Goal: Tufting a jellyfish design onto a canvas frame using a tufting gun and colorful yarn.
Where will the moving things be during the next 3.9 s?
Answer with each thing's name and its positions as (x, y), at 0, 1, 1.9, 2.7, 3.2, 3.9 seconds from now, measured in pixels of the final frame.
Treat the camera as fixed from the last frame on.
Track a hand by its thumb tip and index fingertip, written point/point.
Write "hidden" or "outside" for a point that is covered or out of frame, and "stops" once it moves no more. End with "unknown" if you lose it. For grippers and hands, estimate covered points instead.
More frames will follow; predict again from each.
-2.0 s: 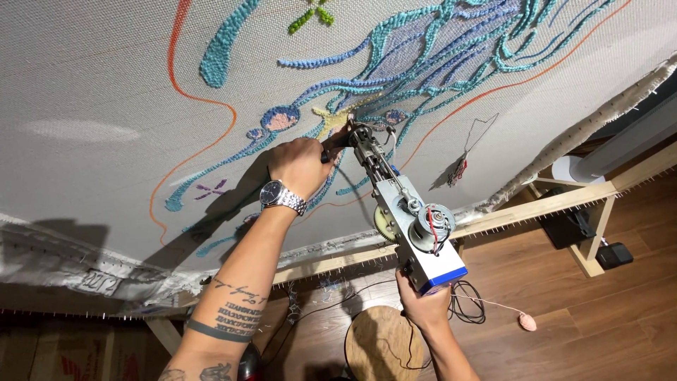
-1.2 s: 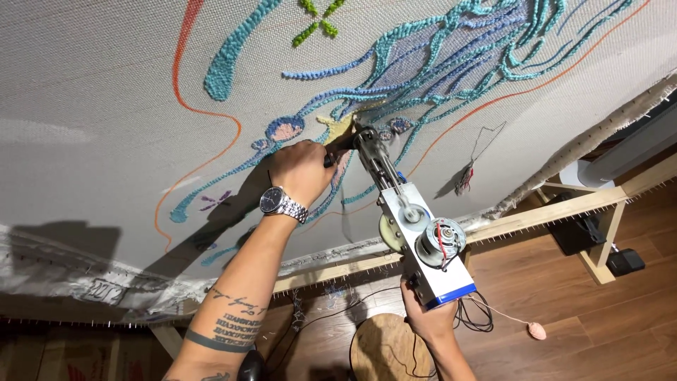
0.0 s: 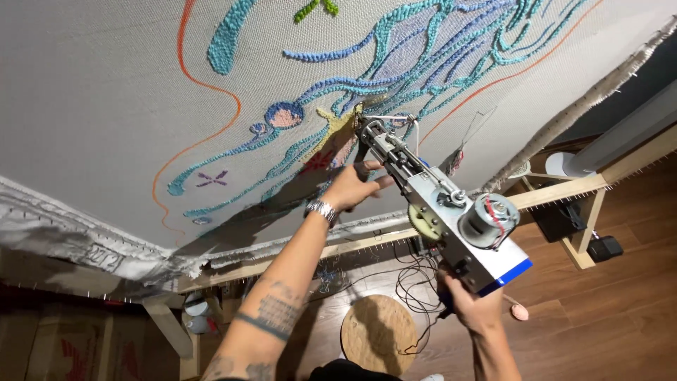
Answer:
silver and blue tufting gun: (450, 210) (504, 229) (498, 229) (478, 228) (471, 228) (482, 231)
left hand: (390, 180)/(382, 170) (432, 200)/(437, 203) (363, 138)/(356, 135) (374, 180)/(377, 179) (413, 204)/(407, 203) (419, 212)/(418, 210)
right hand: (444, 275)/(452, 260) (496, 294)/(499, 273) (491, 289)/(493, 269) (476, 288)/(479, 272) (470, 289)/(473, 276) (479, 294)/(471, 266)

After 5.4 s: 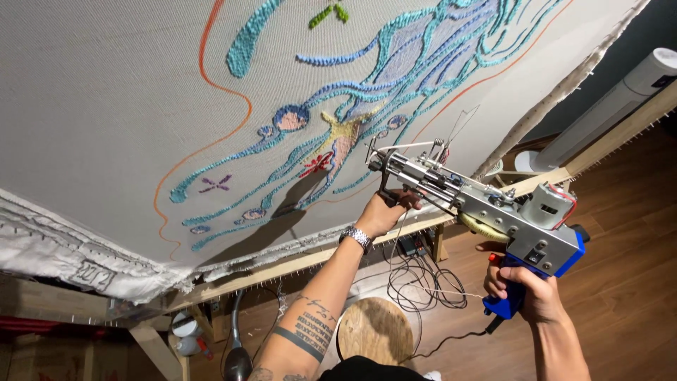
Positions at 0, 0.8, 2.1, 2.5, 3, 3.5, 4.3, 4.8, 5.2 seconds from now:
silver and blue tufting gun: (493, 214) (497, 212) (503, 208) (503, 208) (478, 209) (464, 205) (446, 203) (415, 206) (410, 207)
left hand: (412, 201)/(421, 206) (419, 193)/(423, 207) (423, 196)/(428, 208) (419, 203)/(426, 205) (412, 196)/(410, 191) (409, 192)/(408, 192) (399, 186)/(391, 188) (356, 171)/(330, 182) (348, 164)/(326, 173)
right hand: (503, 272)/(483, 253) (509, 269)/(491, 253) (517, 269)/(490, 248) (518, 269)/(492, 248) (483, 270)/(468, 252) (467, 264)/(456, 252) (447, 261)/(448, 258) (411, 262)/(423, 249) (406, 261)/(411, 258)

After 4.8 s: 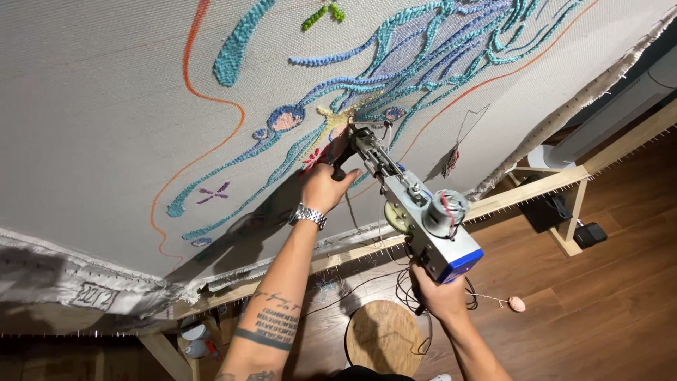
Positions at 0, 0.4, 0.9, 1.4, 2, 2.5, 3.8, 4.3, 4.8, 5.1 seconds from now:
silver and blue tufting gun: (419, 210) (414, 210) (419, 210) (422, 211) (424, 211) (469, 221) (511, 228) (494, 226) (498, 223) (512, 223)
left hand: (359, 172)/(333, 183) (352, 166)/(329, 174) (354, 165)/(329, 177) (354, 161)/(330, 167) (356, 160)/(332, 165) (415, 188)/(410, 199) (361, 152)/(364, 153) (396, 219)/(396, 191) (423, 205)/(424, 202) (429, 198)/(435, 203)
right hand: (415, 267)/(427, 253) (410, 266)/(414, 262) (413, 270)/(414, 262) (414, 270)/(420, 256) (416, 271)/(420, 255) (473, 286)/(474, 269) (517, 297)/(515, 273) (508, 298)/(501, 277) (509, 283)/(493, 263) (520, 285)/(502, 267)

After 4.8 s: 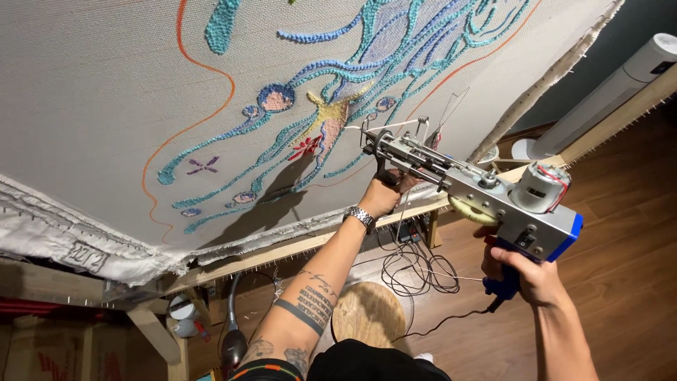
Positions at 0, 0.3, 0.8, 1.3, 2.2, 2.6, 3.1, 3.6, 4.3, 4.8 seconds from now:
silver and blue tufting gun: (484, 198) (498, 197) (500, 192) (473, 194) (445, 186) (438, 190) (420, 191) (411, 195) (398, 197) (397, 195)
left hand: (413, 184)/(414, 181) (419, 176)/(425, 182) (424, 176)/(428, 179) (408, 182)/(410, 188) (394, 170)/(391, 174) (391, 172)/(389, 177) (380, 170)/(374, 171) (367, 168)/(362, 174) (328, 146)/(314, 161) (326, 143)/(313, 159)
right hand: (494, 252)/(479, 234) (504, 252)/(488, 237) (514, 254)/(491, 230) (481, 252)/(470, 236) (442, 241)/(445, 240) (446, 244)/(449, 246) (427, 248)/(444, 231) (411, 248)/(422, 238) (389, 253)/(391, 247) (388, 255)/(390, 247)

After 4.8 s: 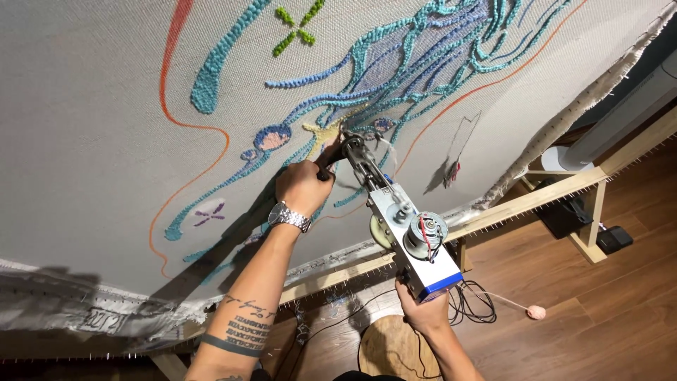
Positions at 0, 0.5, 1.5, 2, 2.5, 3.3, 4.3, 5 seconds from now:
silver and blue tufting gun: (403, 223) (405, 223) (405, 224) (407, 220) (423, 223) (508, 234) (523, 245) (519, 230)
left hand: (329, 175)/(315, 192) (332, 171)/(316, 190) (335, 164)/(311, 187) (337, 157)/(311, 186) (362, 180)/(342, 192) (437, 214)/(441, 212) (386, 217)/(384, 198) (429, 218)/(438, 216)
right hand: (397, 285)/(400, 276) (398, 284)/(400, 272) (400, 289)/(406, 274) (402, 287)/(406, 271) (423, 290)/(427, 276) (518, 310)/(510, 283) (538, 317)/(526, 293) (530, 292)/(512, 276)

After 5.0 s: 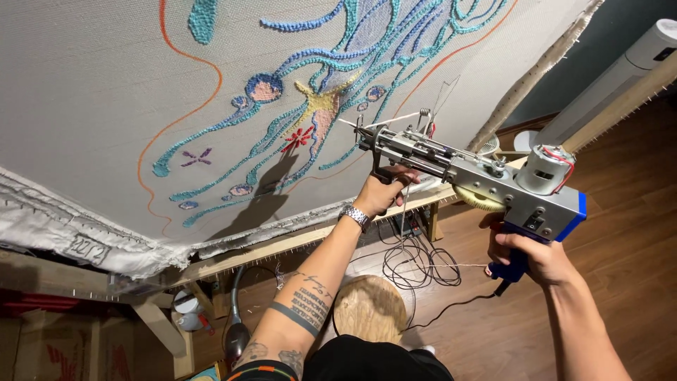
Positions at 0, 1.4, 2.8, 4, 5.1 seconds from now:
silver and blue tufting gun: (492, 185) (503, 180) (441, 179) (385, 184) (373, 180)
left hand: (409, 179)/(418, 176) (408, 191)/(413, 194) (380, 175)/(375, 175) (315, 136)/(301, 139) (311, 122)/(289, 134)
right hand: (498, 239)/(483, 227) (513, 242)/(491, 225) (440, 234)/(444, 232) (369, 240)/(389, 226) (366, 240)/(375, 223)

